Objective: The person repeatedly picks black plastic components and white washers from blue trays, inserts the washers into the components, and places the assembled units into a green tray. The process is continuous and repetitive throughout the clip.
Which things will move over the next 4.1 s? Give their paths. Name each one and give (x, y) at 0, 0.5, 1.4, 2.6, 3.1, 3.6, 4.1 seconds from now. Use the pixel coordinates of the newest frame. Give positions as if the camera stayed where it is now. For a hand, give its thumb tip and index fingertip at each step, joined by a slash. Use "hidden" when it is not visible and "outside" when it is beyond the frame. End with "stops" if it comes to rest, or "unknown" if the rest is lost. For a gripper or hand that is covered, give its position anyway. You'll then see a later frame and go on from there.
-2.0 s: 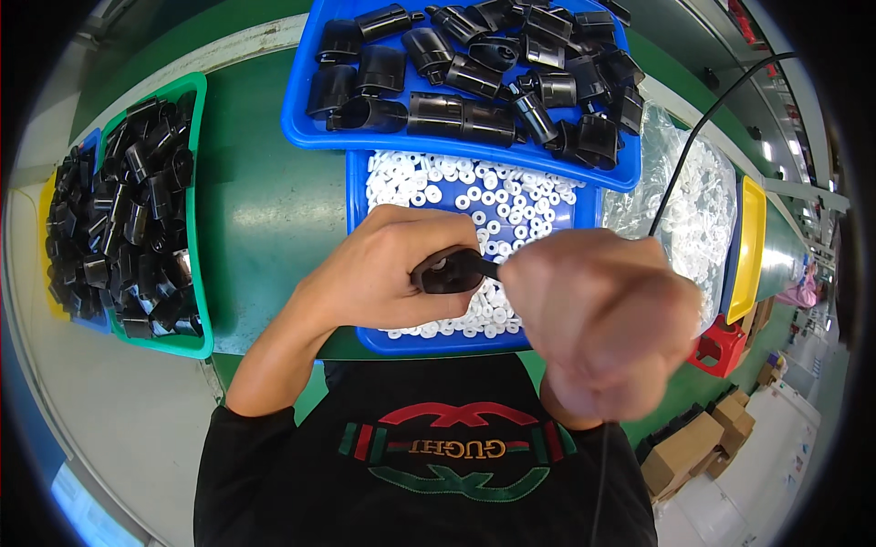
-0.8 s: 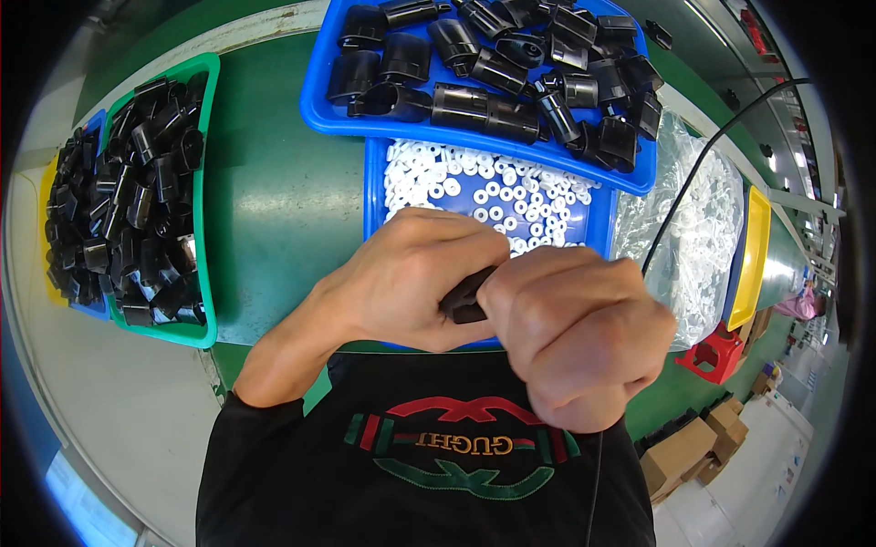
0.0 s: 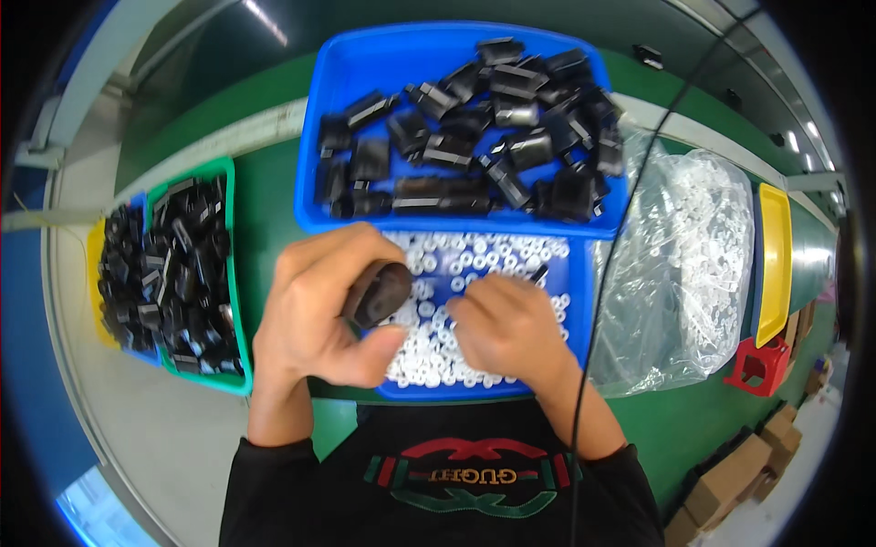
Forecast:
black rod tool: (538, 275) (543, 269) (534, 268) (522, 368) (518, 366) (476, 365) hidden
black plastic component: (378, 294) outside outside stops
black plastic component: hidden hidden (508, 75) (401, 311) (414, 322) (415, 333) (398, 335)
left hand: (413, 332)/(389, 276) outside (498, 97)/(513, 63) (424, 330)/(449, 273) (424, 341)/(461, 276) (441, 350)/(453, 315) (433, 358)/(440, 319)
right hand: (472, 320)/(465, 312) (458, 292)/(466, 284) (445, 307)/(456, 296) (455, 339)/(450, 311) (448, 349)/(447, 308) (525, 491)/(574, 474) (416, 390)/(447, 416)

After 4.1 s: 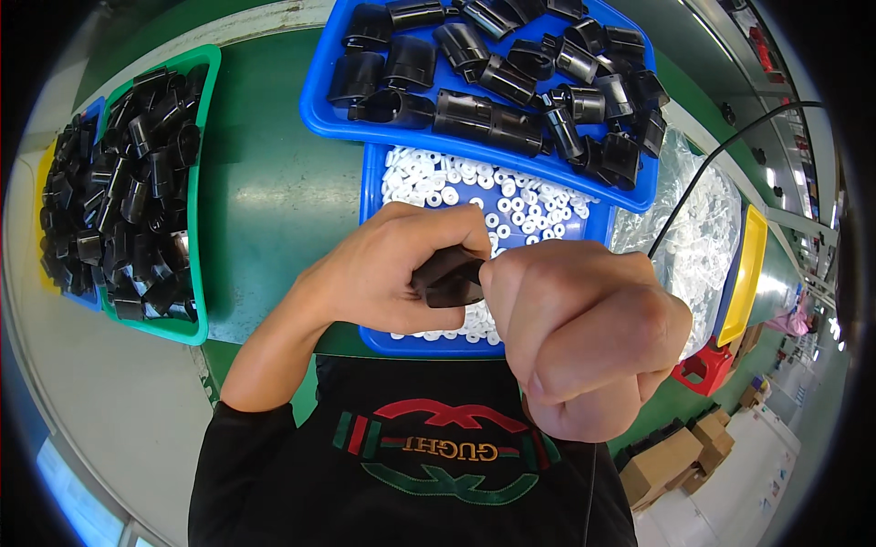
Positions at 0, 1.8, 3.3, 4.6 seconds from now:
black rod tool: hidden (561, 223) (575, 231) (557, 299)
black plastic component: (449, 278) outside outside outside
black plastic component: hidden hidden (521, 69) (481, 260)
left hand: (451, 309)/(468, 263) outside (515, 111)/(531, 29) (466, 294)/(516, 221)
right hand: (501, 356)/(545, 389) (465, 246)/(477, 239) (497, 233)/(493, 205) (465, 277)/(501, 229)

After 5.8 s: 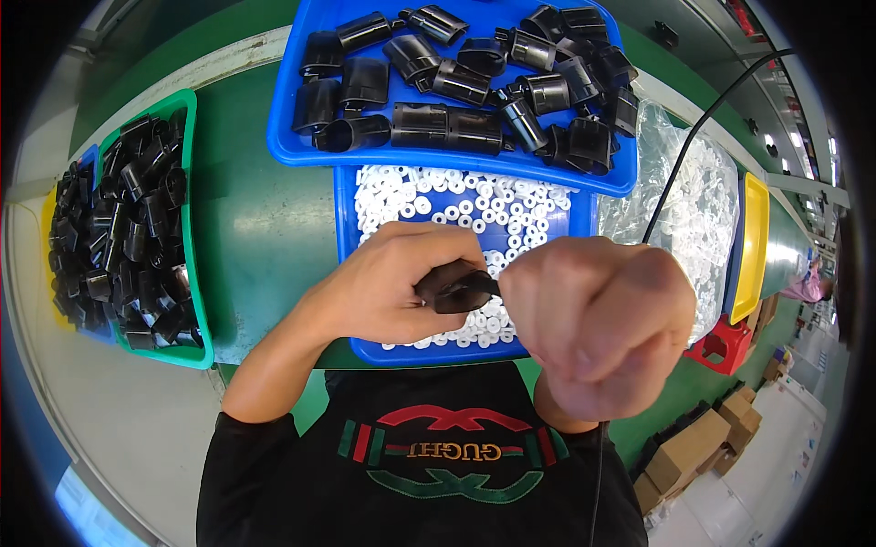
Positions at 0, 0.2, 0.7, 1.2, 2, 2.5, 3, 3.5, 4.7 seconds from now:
black rod tool: (490, 286) (482, 288) (464, 294) (459, 302) (607, 312) (535, 231) (525, 222) (530, 222) (550, 295)
black plastic component: (453, 289) (452, 290) (451, 299) (451, 303) (411, 290) (502, 35) outside outside outside
black plastic component: outside outside outside outside outside outside outside outside (413, 242)
left hand: (452, 311)/(470, 276) (460, 317)/(476, 282) (454, 328)/(476, 288) (456, 332)/(477, 291) (404, 312)/(421, 279) (423, 92)/(374, 79) outside (460, 9)/outside (420, 267)/(428, 217)
right hand: (583, 336)/(590, 374) (555, 304)/(546, 359) (563, 339)/(546, 381) (538, 354)/(547, 392) (613, 405)/(625, 408) (442, 259)/(450, 254) (441, 231)/(444, 220) (442, 232)/(447, 222) (468, 276)/(480, 247)

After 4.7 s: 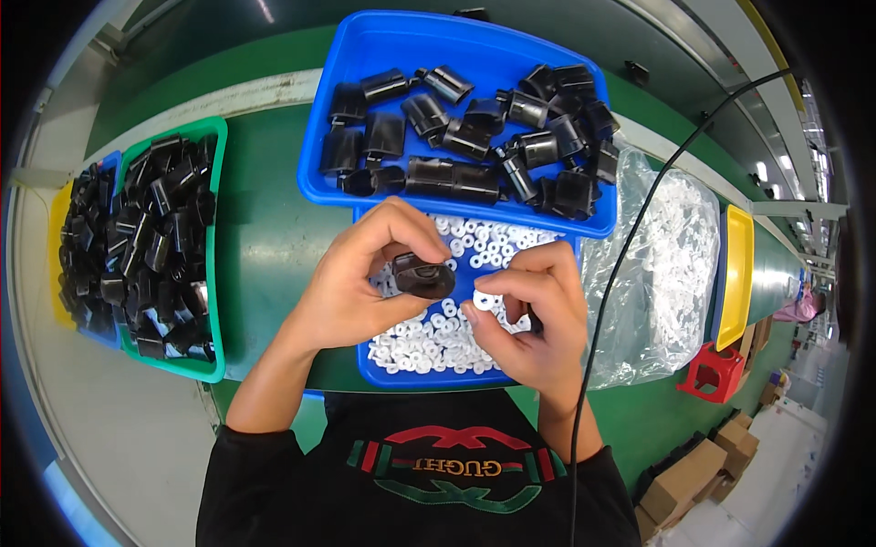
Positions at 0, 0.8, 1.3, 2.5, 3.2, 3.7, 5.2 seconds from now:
black rod tool: (535, 321) (509, 328) (489, 324) (435, 305) (471, 314) hidden (515, 265)
black plastic component: (423, 275) (427, 292) (434, 303) (430, 311) (432, 315) (426, 321) outside
white washer: (486, 298) (450, 299) (430, 299) hidden hidden hidden hidden
left hand: (424, 298)/(434, 256) (447, 321)/(449, 259) (444, 327)/(453, 292) (455, 333)/(452, 294) (447, 329)/(448, 294) (458, 335)/(448, 300) (454, 6)/outside
right hand: (466, 307)/(476, 281) (436, 325)/(448, 272) (577, 426)/(607, 412) (474, 333)/(499, 376) (503, 391)/(537, 405) (471, 342)/(494, 380) (443, 285)/(447, 273)

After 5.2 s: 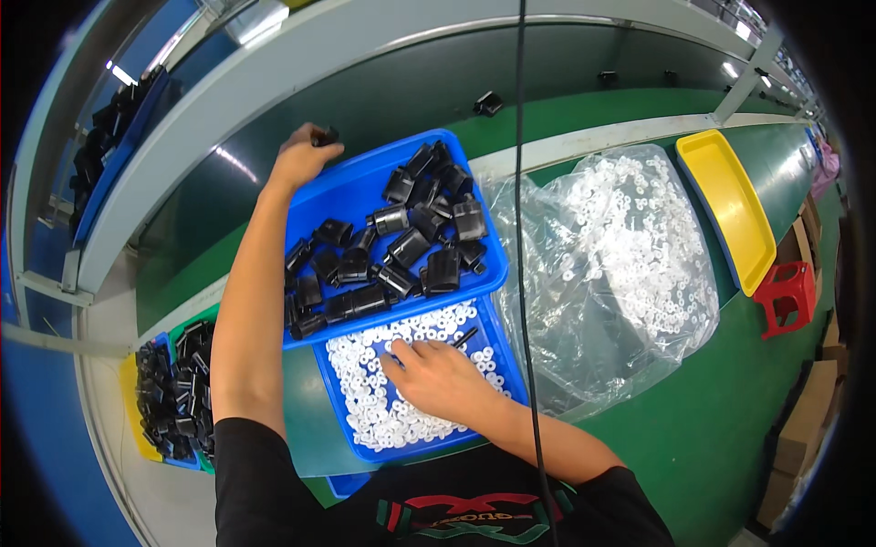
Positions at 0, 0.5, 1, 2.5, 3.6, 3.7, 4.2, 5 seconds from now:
black rod tool: (464, 338) (471, 334) (475, 333) (479, 336) (411, 416) (410, 419) (426, 418) (417, 435)
black plastic component: (324, 137) (338, 148) (359, 154) stops
black plastic component: hidden hidden hidden (399, 236) (367, 393) (367, 396) (386, 396) (372, 419)
left hand: (339, 146)/(322, 136) (351, 166)/(334, 146) (463, 182)/(473, 148) (412, 256)/(395, 213) (406, 405)/(366, 374) (406, 406)/(364, 378) (372, 392)/(347, 364) (399, 421)/(394, 373)
right hand: (406, 375)/(404, 365) (411, 373)/(409, 367) (416, 369)/(411, 361) (422, 368)/(423, 367) (374, 421)/(362, 386) (375, 424)/(361, 385) (393, 414)/(378, 380) (390, 427)/(366, 396)

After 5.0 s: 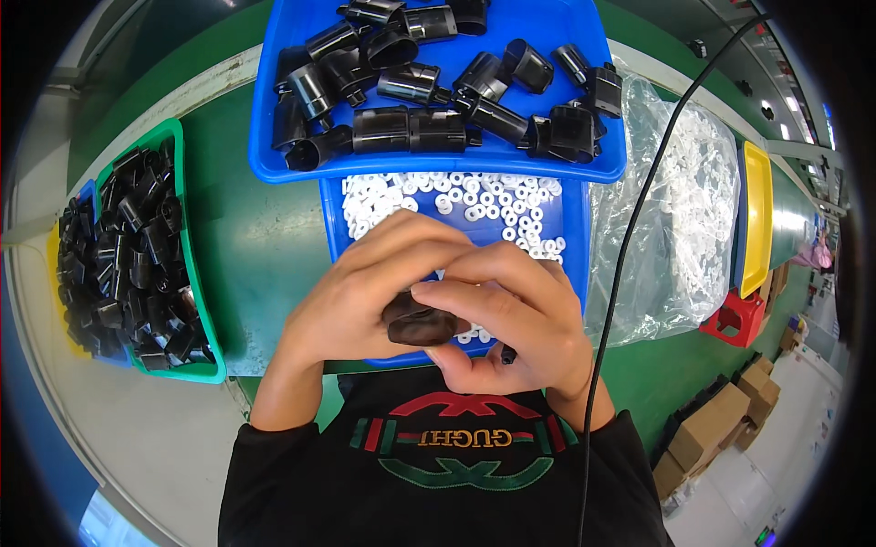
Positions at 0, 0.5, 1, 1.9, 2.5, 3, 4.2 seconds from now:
black rod tool: (508, 354) (472, 324) (394, 307) (517, 243) (550, 226) (543, 224) (541, 222)
black plastic component: (419, 319) (414, 291) (422, 297) (412, 291) (265, 29) outside hidden
left hand: (444, 320)/(467, 249) (431, 309)/(432, 280) (441, 308)/(435, 276) (434, 296)/(419, 278) (287, 21)/(273, 37) outside outside
right hand: (447, 333)/(434, 285) (562, 440)/(628, 420) (442, 382)/(484, 407) (458, 385)/(514, 391) (460, 257)/(454, 239) (454, 234)/(450, 199) (452, 238)/(461, 232)

